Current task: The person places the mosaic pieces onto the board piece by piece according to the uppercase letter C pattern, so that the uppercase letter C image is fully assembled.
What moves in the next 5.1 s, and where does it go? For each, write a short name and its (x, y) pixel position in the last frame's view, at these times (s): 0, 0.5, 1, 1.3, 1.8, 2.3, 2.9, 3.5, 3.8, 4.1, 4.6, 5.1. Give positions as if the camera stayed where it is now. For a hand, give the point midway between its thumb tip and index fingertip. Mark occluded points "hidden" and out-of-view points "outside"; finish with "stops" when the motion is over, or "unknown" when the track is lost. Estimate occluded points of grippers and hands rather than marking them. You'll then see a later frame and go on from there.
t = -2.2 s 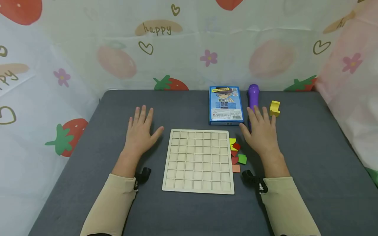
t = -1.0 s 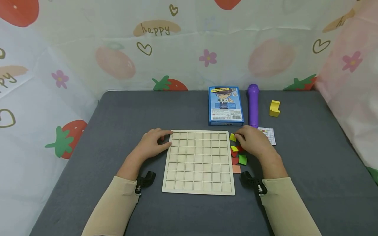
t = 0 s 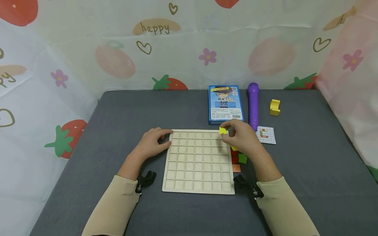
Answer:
yellow quarter-circle tile: (223, 131) (208, 142) stops
red square tile: (239, 147) (239, 147) (239, 147) (239, 147) (239, 147) (241, 147) (240, 143) (222, 130) (210, 134) (199, 142) stops
right hand: (217, 131) (203, 140) (203, 143) (207, 138) (223, 134) (233, 146) (232, 143) (215, 129) (205, 132) (196, 139) (195, 142) (195, 142)

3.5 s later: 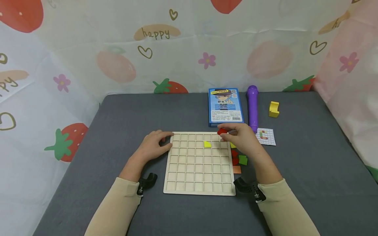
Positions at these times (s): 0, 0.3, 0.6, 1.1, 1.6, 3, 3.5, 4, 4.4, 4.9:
red square tile: (222, 132) (210, 136) (200, 144) stops
yellow quarter-circle tile: (233, 146) (233, 146) (233, 146) (233, 146) (233, 146) (232, 145) (233, 142) (227, 129) (213, 127) (205, 133)
right hand: (215, 131) (206, 134) (196, 141) (195, 144) (196, 144) (226, 143) (226, 142) (220, 128) (205, 127) (199, 133)

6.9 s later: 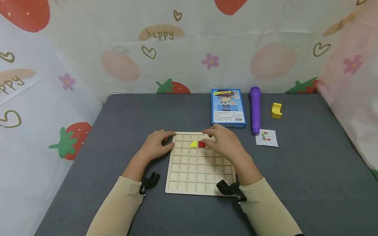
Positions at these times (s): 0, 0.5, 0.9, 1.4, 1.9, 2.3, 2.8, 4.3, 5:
green square tile: (245, 161) (245, 161) (243, 158) (243, 149) (237, 139) (212, 140) (194, 153) stops
green square tile: hidden hidden hidden (245, 154) (245, 154) (245, 154) (245, 154) (245, 154) (239, 144)
right hand: (199, 136) (227, 145) (237, 159) (236, 147) (229, 140) (207, 140) (191, 154) (234, 149) (232, 145)

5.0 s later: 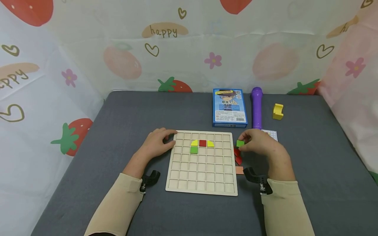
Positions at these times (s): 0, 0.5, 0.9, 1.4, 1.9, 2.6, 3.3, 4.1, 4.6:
green square tile: (240, 144) (216, 142) (198, 154) (192, 159) stops
red quarter-circle tile: (237, 152) (237, 152) (237, 152) (237, 152) (237, 152) (236, 150) (227, 142) (193, 169) (192, 165)
right hand: (233, 144) (211, 143) (194, 155) (190, 159) (198, 152) (231, 151) (223, 143) (191, 167) (191, 166)

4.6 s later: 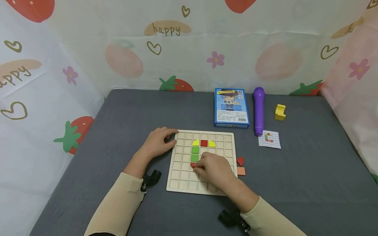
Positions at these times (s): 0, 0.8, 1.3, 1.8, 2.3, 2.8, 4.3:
orange square tile: (241, 170) (241, 170) (239, 171) (238, 161) (214, 161) (202, 170) (203, 167)
right hand: (192, 166) (227, 161) (236, 169) (233, 162) (212, 160) (200, 168) (235, 160)

